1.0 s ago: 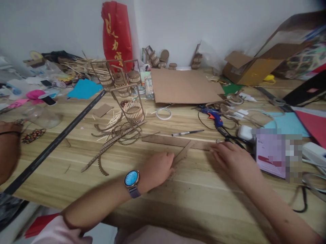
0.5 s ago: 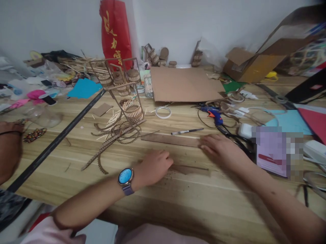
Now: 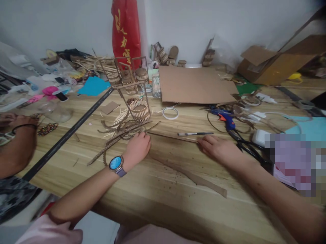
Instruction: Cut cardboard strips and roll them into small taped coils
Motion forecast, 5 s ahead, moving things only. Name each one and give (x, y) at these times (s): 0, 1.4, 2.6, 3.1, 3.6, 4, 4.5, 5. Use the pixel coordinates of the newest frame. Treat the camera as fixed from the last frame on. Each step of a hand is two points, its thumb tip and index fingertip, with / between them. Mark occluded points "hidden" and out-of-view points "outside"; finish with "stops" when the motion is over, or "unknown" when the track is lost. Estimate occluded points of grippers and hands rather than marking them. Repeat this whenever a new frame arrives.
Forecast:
straight cardboard strip: (178, 138) (187, 163) (184, 163) (189, 164) stops
left hand: (149, 141)/(147, 143) (163, 160)/(167, 154) (153, 162)/(157, 160) (157, 159)/(160, 157) (157, 159)/(160, 157) (156, 163)/(159, 158) stops
right hand: (201, 145)/(198, 143) (216, 177)/(209, 168) (212, 175)/(206, 170) (221, 179)/(213, 173) (219, 179)/(213, 174) (218, 178)/(211, 175) (217, 177)/(210, 173) (222, 176)/(212, 171)

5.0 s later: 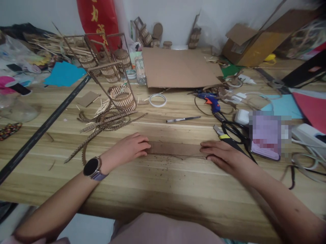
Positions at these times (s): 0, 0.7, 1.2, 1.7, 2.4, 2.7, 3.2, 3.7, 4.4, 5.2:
straight cardboard strip: (176, 148) (185, 149) (190, 147) stops
black and clear pen: (183, 119) (183, 119) (183, 119) (232, 111) (202, 163) (201, 163) (222, 164) (256, 167) (206, 163) (249, 166)
left hand: (147, 153)/(149, 148) (168, 148)/(181, 153) unknown
right hand: (209, 156)/(200, 153) (209, 155)/(201, 154) (201, 130)/(194, 128) (221, 111)/(220, 113) (185, 158)/(183, 158) (183, 159)/(182, 158) (201, 159)/(197, 160) (228, 160)/(229, 163) (187, 158)/(185, 157) (220, 160)/(217, 160)

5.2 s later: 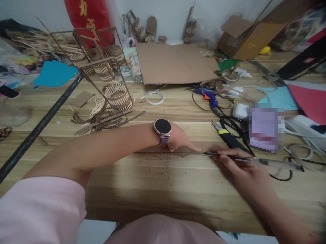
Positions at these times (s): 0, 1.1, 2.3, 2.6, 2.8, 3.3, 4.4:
straight cardboard strip: (199, 145) (199, 145) (190, 148) (182, 146) (184, 148) (173, 142) (168, 143)
black and clear pen: (250, 160) (206, 163) (187, 119) stops
yellow and black utility knife: (230, 140) (230, 140) (238, 143) (234, 142) (239, 138) (220, 157) (209, 164)
left hand: (170, 146)/(199, 151) (172, 147)/(197, 151) (172, 148)/(173, 148) (168, 133)/(168, 137) (166, 144)/(162, 147) (150, 153)/(154, 151) (152, 149)/(155, 149)
right hand: (220, 155)/(217, 156) (185, 158)/(183, 156) (218, 129)/(217, 123) (227, 143)/(230, 136) (234, 139)/(234, 135) (213, 143)/(207, 153) (211, 162)/(192, 153)

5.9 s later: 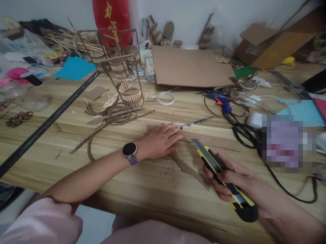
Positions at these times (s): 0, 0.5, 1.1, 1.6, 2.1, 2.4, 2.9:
yellow and black utility knife: (224, 180) (205, 176) (194, 164) (192, 164) stops
left hand: (179, 150)/(180, 136) (178, 141)/(180, 127) (185, 142)/(190, 127) (187, 145)/(190, 130) (188, 150)/(193, 132) stops
right hand: (213, 177)/(201, 157) (192, 169)/(191, 171) (193, 164)/(193, 166) (196, 167)/(192, 165) (195, 167)/(187, 157) (195, 167)/(186, 158) (195, 168)/(186, 160)

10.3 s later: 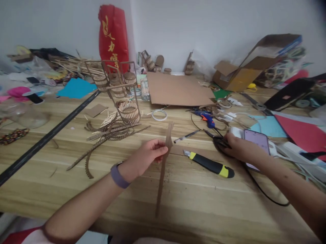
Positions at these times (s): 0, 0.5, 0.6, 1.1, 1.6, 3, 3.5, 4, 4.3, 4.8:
uneven-edged cardboard strip: (165, 159) (174, 165) (177, 168) (180, 169) (173, 161) (174, 164) stops
black scissors: (219, 142) (211, 155) (209, 161) (200, 176) (194, 182) (193, 184) stops
left hand: (171, 150)/(168, 149) (172, 152)/(168, 152) (175, 155)/(169, 156) (176, 155)/(170, 157) (173, 156)/(171, 156) (175, 159)/(172, 161) (175, 158)/(172, 161) (175, 159)/(173, 163) (176, 160)/(173, 163) (172, 153)/(170, 158)
right hand: (223, 145)/(224, 143) (214, 156)/(206, 146) (212, 166)/(202, 151) (188, 177)/(182, 160) (183, 194)/(181, 163) (180, 187)/(186, 189) (180, 187)/(189, 191) (179, 188)/(187, 189) (180, 188)/(190, 193) (181, 191)/(190, 190)

